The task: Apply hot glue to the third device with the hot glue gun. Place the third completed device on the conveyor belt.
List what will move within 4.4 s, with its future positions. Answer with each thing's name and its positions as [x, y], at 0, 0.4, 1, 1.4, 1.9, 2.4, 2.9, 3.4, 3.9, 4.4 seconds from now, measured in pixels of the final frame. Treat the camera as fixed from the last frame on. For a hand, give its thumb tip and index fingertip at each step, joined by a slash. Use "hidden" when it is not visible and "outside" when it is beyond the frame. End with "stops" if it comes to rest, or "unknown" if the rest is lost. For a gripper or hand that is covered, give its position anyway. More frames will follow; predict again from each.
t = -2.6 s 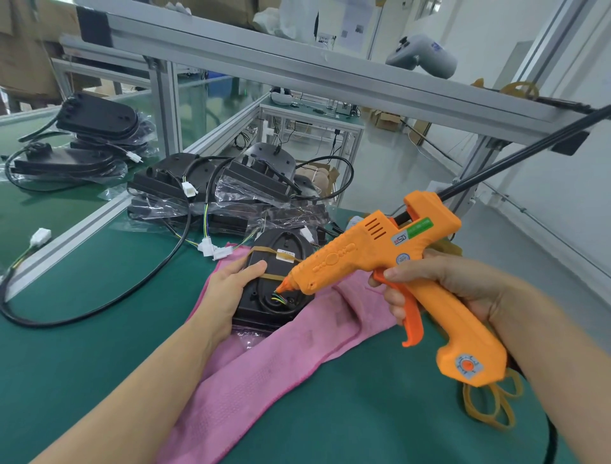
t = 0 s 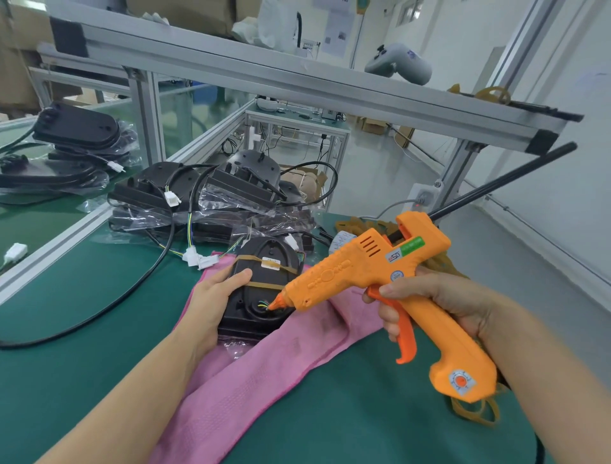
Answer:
orange hot glue gun: [390, 268] [418, 268] [387, 298] stops
black device with two rubber bands: [258, 289] [260, 287] [260, 285] [248, 271] [169, 266] outside outside outside outside hidden
pink cloth: [263, 371] [263, 371] [263, 371] [263, 371] [263, 371] [263, 371] [263, 371] [263, 371] [263, 371] [252, 300]
left hand: [252, 273]/[257, 266] [245, 277]/[248, 262] [244, 275]/[245, 259] [228, 260]/[230, 245] [154, 269]/[153, 238] outside outside outside outside [277, 303]/[294, 294]
right hand: [375, 291]/[363, 295] [397, 270]/[386, 285] [385, 294]/[402, 327] [260, 267]/[275, 238] [193, 273]/[188, 262] outside outside/[5, 199] outside [8, 260]/[22, 231] [284, 321]/[281, 316]

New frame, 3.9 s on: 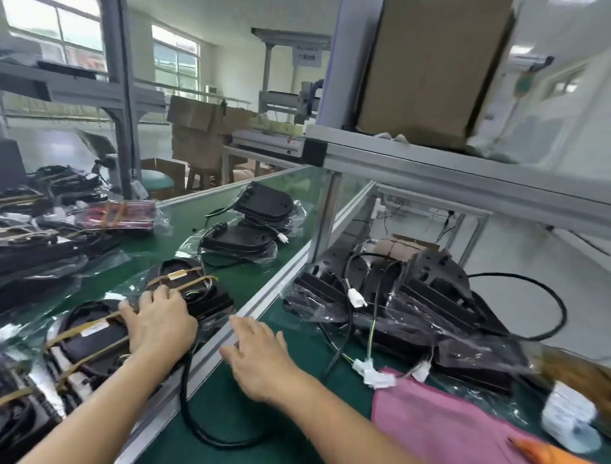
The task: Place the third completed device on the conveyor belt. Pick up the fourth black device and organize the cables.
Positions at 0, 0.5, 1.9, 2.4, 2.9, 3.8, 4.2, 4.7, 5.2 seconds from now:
orange hot glue gun: [552, 453] [552, 453] hidden outside outside hidden hidden hidden hidden
black device with long cable: [434, 285] [434, 285] [434, 285] [434, 285] [434, 285] [444, 286] [450, 294] [522, 401] outside
pink cloth: [444, 426] outside outside outside outside stops
left hand: [175, 311]/[175, 293] outside unknown
right hand: [225, 341]/[235, 309] outside unknown

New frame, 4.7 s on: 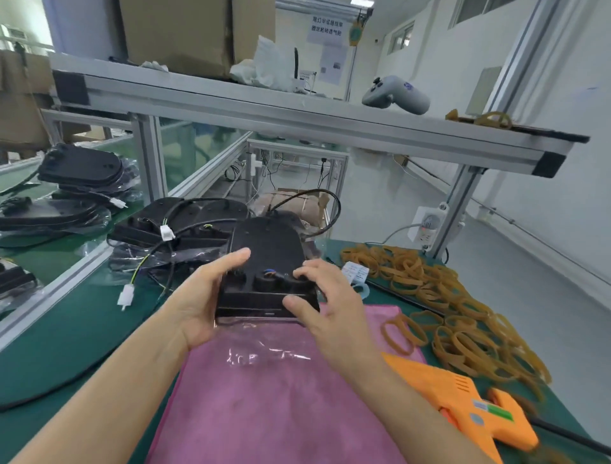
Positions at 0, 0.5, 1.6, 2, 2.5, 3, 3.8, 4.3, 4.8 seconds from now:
black device with long cable: [267, 270] [275, 391] [298, 373] [305, 373] [295, 374] [295, 366] [296, 367] [300, 367] [296, 365]
left hand: [255, 258]/[275, 275] [259, 432]/[277, 384] [295, 373]/[303, 349] [332, 389]/[283, 325] [177, 326]/[168, 297] [162, 317]/[175, 301] [259, 303]/[255, 277] [280, 296]/[301, 293] [261, 352]/[276, 329]
right hand: [285, 299]/[289, 276] [324, 330]/[320, 343] [327, 351]/[330, 358] [314, 354]/[319, 344] [317, 318]/[318, 325] [322, 320]/[312, 299] outside [382, 355]/[376, 363] [305, 393]/[299, 380]

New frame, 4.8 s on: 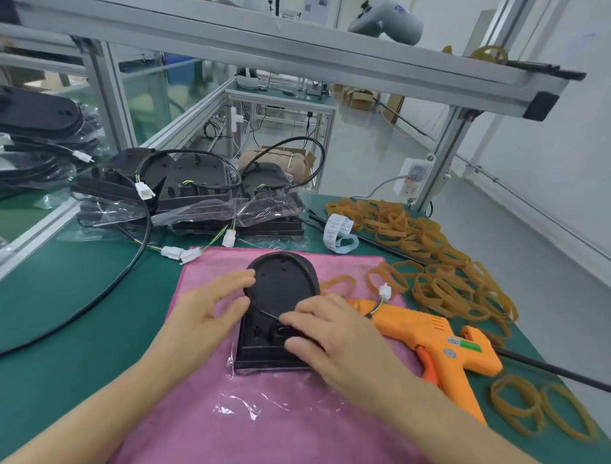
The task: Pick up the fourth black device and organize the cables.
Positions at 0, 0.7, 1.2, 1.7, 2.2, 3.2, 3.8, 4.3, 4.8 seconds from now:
black device with long cable: [279, 308] [282, 306] [282, 309] [287, 308] [282, 303] [278, 296] [277, 288] [280, 319] [280, 319]
left hand: [244, 298]/[258, 276] [269, 348]/[267, 332] [264, 350]/[270, 341] [236, 350]/[282, 343] [249, 347]/[292, 344] [317, 363]/[326, 337] [330, 336]/[330, 345] [337, 225]/[336, 193] [341, 250]/[343, 215]
right hand: [287, 332]/[281, 322] [280, 339]/[278, 343] [292, 364]/[284, 356] [359, 320]/[354, 326] [319, 287]/[311, 283] [311, 294]/[304, 290] [341, 247]/[342, 241] [356, 225]/[351, 228] [357, 219]/[356, 214]

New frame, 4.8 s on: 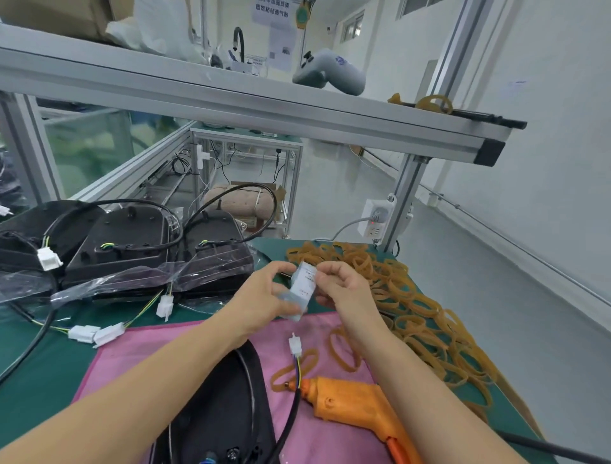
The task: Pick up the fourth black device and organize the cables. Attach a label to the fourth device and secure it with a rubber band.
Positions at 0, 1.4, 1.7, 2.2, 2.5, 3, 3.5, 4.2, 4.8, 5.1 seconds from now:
black device with long cable: [218, 411] [218, 411] [218, 411] [218, 411] [223, 427] [220, 428] [222, 424] stops
curled strip of white labels: [300, 288] [300, 291] [292, 295] [285, 290] stops
small white label: hidden [309, 273] [304, 276] [215, 367] [214, 371] [217, 371] [223, 369] stops
tan rubber band: [357, 339] [357, 339] [357, 339] [357, 339] [357, 339] [357, 339] [329, 335] [278, 327] [311, 362] [308, 355]
tan rubber band: [344, 348] [344, 348] [344, 348] [344, 348] [344, 348] [344, 348] [348, 338] [236, 375] [240, 383] [275, 360]
left hand: [297, 314]/[298, 271] [300, 291]/[292, 303] [277, 305]/[286, 288] [167, 352]/[173, 330] [182, 361]/[185, 340] [207, 384]/[198, 337] [233, 369]/[210, 338] [219, 375]/[208, 361] [229, 373]/[202, 362] [220, 367]/[210, 360]
right hand: [313, 276]/[312, 271] [317, 272]/[311, 275] [302, 275]/[303, 286] [217, 356]/[222, 363] [212, 359]/[215, 370] [230, 357]/[258, 318] [335, 343]/[354, 350] [280, 305]/[279, 313] [284, 338]/[284, 344] [301, 347]/[304, 358]

